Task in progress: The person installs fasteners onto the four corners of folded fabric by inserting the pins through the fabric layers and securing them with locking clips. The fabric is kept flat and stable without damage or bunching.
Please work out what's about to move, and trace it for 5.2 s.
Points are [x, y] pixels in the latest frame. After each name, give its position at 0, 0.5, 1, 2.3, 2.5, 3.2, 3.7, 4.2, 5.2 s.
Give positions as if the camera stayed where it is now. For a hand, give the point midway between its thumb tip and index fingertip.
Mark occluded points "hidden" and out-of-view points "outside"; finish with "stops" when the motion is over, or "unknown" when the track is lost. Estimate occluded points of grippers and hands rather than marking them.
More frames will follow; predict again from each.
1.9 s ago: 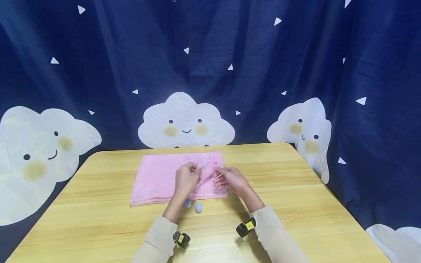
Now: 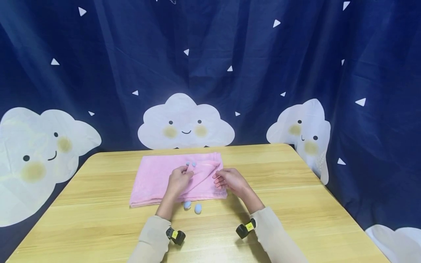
left hand: [189, 169] [192, 169] [196, 174] [204, 195] [205, 193] [200, 181] [203, 183] [211, 183] [208, 181]
right hand: [213, 177] [213, 176] [214, 176] [215, 176] [215, 175] [214, 179] [217, 177] [216, 179] [233, 179]

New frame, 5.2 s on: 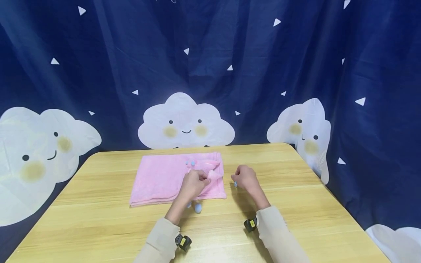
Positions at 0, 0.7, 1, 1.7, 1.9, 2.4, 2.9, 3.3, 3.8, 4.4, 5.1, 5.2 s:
small fastener pin: [235, 184] hidden hidden hidden hidden [217, 181] [216, 183] [216, 182] hidden hidden hidden hidden
left hand: [209, 180] [209, 181] [209, 179] [208, 175] [209, 175] [209, 176] [209, 179] [210, 180] [210, 180] [203, 191] [199, 209] [200, 208]
right hand: [234, 178] [237, 182] [231, 177] [215, 180] stops

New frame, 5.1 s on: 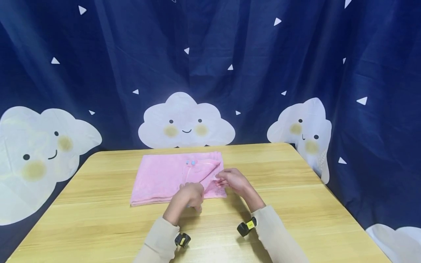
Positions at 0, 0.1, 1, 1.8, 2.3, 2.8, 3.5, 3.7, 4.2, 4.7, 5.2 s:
light blue fastener cap: [198, 209] [198, 209] [205, 172] [209, 169] [210, 169] [211, 170] [213, 173] stops
left hand: [199, 209] [200, 208] [207, 174] [208, 170] [209, 171] [210, 172] [211, 173] [211, 174] [211, 176] [211, 177] [211, 179]

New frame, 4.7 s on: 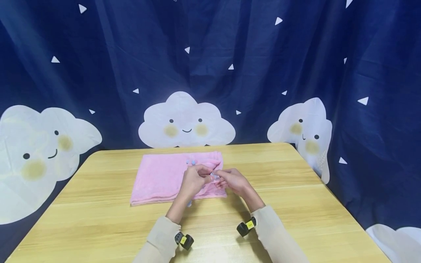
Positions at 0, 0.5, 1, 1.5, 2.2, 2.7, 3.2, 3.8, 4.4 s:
light blue fastener cap: [215, 175] [214, 174] [214, 173] [210, 170] [199, 162] stops
left hand: [211, 177] [211, 179] [211, 180] [206, 174] [196, 166] [197, 168] [198, 167] [208, 192] [203, 195]

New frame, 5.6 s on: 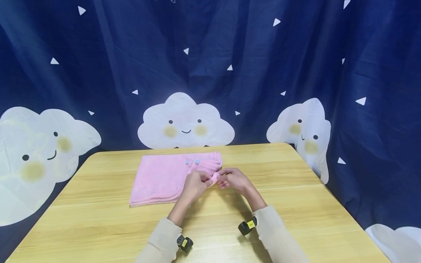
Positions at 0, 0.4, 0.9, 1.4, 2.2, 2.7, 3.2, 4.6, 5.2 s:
small fastener pin: hidden [238, 184] [237, 185] hidden hidden hidden [214, 182] stops
left hand: [211, 182] [208, 179] [204, 176] [204, 175] [206, 176] [207, 176] [208, 178] [208, 180] [209, 182]
right hand: [215, 179] [227, 170] [237, 184] [234, 184] [212, 180] [212, 180] [211, 177] [211, 181] [211, 183]

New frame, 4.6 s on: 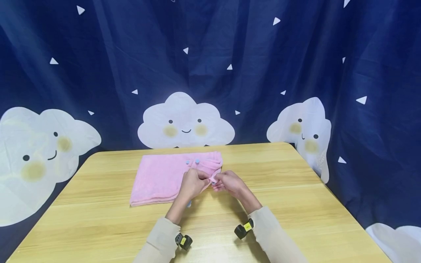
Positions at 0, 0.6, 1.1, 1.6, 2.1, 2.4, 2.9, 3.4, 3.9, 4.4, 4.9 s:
left hand: [209, 180] [209, 181] [210, 182] [210, 184] [210, 184] [209, 185] [210, 185] [209, 182] [208, 179] [201, 184] [191, 203]

